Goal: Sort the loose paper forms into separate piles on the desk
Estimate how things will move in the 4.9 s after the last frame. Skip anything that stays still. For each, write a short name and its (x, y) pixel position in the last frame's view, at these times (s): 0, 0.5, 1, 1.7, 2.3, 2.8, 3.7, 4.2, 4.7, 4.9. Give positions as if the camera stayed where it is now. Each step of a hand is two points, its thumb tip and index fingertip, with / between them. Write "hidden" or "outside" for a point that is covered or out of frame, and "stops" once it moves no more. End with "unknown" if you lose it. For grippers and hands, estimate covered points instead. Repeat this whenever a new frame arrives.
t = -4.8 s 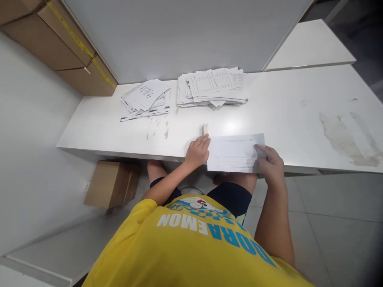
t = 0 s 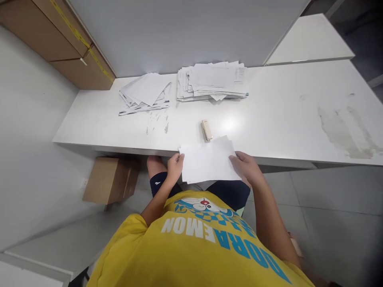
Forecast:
white sheets with large handwriting: (209, 162) (215, 158) (219, 153) (225, 148) (265, 45) (213, 76) (211, 78) (212, 78) stops
left hand: (184, 154)/(181, 163) (189, 158)/(185, 146) (187, 152)/(186, 141) (199, 142)/(208, 139) (195, 141)/(204, 137) (195, 114)/(197, 104) (195, 96)/(194, 86) (199, 97)/(210, 88) (193, 93)/(195, 81) (200, 93)/(199, 83)
right hand: (229, 157)/(228, 158) (238, 151)/(242, 160) (240, 148)/(242, 153) (244, 146)/(245, 151) (296, 61)/(297, 66) (239, 88)/(253, 78) (215, 98)/(221, 89) (223, 96)/(219, 96) (230, 91)/(226, 89) (229, 91)/(226, 89)

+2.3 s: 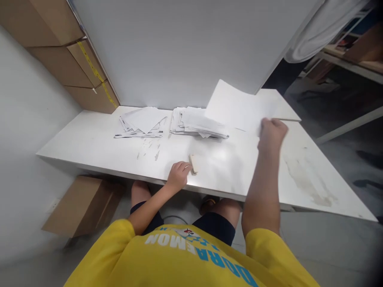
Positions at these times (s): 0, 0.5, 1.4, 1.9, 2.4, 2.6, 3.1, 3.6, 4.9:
white sheets with large handwriting: (238, 110) (203, 120) (202, 121) (203, 120) (202, 118) (202, 118) (205, 119) stops
bunch of loose paper forms: (142, 120) (142, 120) (142, 120) (142, 120) (142, 120) (142, 120) (142, 120) (143, 121) (144, 149)
left hand: (185, 174)/(193, 170) (187, 148)/(189, 140) (189, 132)/(189, 124) (192, 133)/(201, 128) (187, 129)/(190, 121) (193, 130)/(193, 122) (181, 127)/(183, 118) (151, 129)/(145, 122) (138, 156)/(147, 146)
right hand: (263, 122)/(264, 125) (225, 132)/(235, 126) (205, 137)/(210, 130) (212, 136)/(208, 135) (218, 133)/(214, 130) (217, 132)/(215, 131) (225, 131)/(229, 125) (229, 161)/(228, 154) (226, 159)/(222, 158)

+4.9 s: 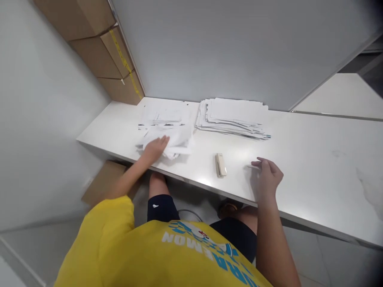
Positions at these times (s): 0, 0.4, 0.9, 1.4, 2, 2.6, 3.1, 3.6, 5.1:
bunch of loose paper forms: (166, 141) (160, 151) (156, 153) (156, 153) (156, 153) (156, 153) (163, 154) (158, 149) (158, 149)
blank white sheets: hidden hidden (177, 174) (188, 186) (201, 192) (205, 178) (206, 184) (211, 198) (224, 190)
left hand: (160, 147)/(168, 138) (155, 162)/(160, 149) (160, 183)/(168, 178) (167, 193)/(162, 177) (173, 191)/(169, 192) (170, 173)/(166, 176) (141, 145)/(136, 145) (186, 188)/(188, 184) (198, 183)/(202, 182)
right hand: (264, 161)/(257, 159) (216, 177)/(218, 162) (210, 186)/(206, 185) (204, 203)/(203, 195) (220, 208)/(219, 205) (218, 197)/(217, 196) (224, 200)/(222, 197) (233, 215)/(235, 201) (256, 205)/(248, 194)

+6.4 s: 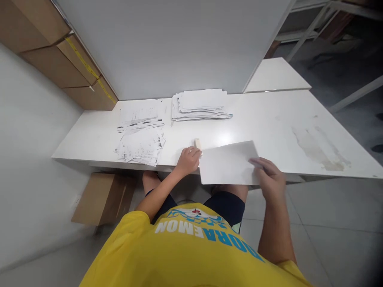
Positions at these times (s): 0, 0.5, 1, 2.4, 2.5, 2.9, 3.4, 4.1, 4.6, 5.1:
blank white sheets: (230, 164) (214, 127) (204, 103) stops
white form with handwritten notes: (139, 114) (139, 114) (139, 114) (140, 128) (144, 126) (148, 129) (162, 158) (205, 154) (204, 175) (206, 173)
left hand: (197, 159)/(203, 151) (201, 159)/(201, 146) (203, 161)/(202, 149) (203, 162)/(201, 151) (203, 162)/(201, 151) (204, 161)/(201, 151) (149, 166)/(160, 155) (187, 154)/(183, 147) (179, 168)/(175, 157) (186, 163)/(183, 154)

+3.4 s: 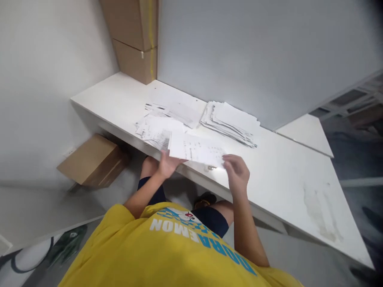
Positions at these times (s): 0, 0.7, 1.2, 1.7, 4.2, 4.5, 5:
white form with handwritten notes: (196, 150) (234, 167) (218, 184) (220, 184) (236, 117) (243, 114) (243, 112)
left hand: (170, 151)/(182, 146) (211, 158)/(209, 150) (192, 167)/(192, 155) (200, 166)/(200, 156) (203, 150)/(202, 142) (210, 130)/(208, 121) (219, 120)/(215, 109)
right hand: (228, 162)/(223, 163) (237, 178)/(239, 173) (228, 193)/(227, 189) (232, 192)/(230, 191) (247, 123)/(247, 125) (243, 135)/(254, 133) (243, 129)/(251, 126)

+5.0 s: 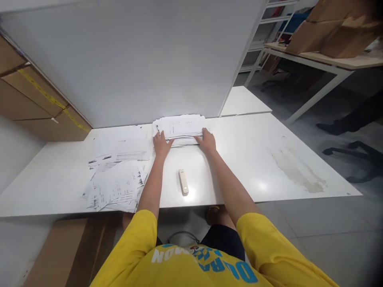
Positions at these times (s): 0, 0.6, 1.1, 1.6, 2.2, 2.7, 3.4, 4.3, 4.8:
bunch of loose paper forms: (116, 186) (116, 186) (116, 186) (116, 186) (116, 186) (116, 186) (116, 186) (116, 186) (114, 194)
left hand: (172, 139)/(163, 131) (165, 138)/(163, 131) (173, 139)/(167, 132) (171, 140)/(176, 141) (167, 139)/(171, 139) (174, 137)/(172, 136) (173, 140)/(171, 143) (167, 195)/(167, 183) (137, 191)/(136, 184)
right hand: (196, 135)/(201, 128) (197, 136)/(201, 127) (195, 136)/(201, 126) (196, 135)/(200, 125) (197, 135)/(203, 127) (198, 133)/(202, 125) (199, 135)/(203, 127) (219, 199)/(222, 181) (148, 171)/(144, 160)

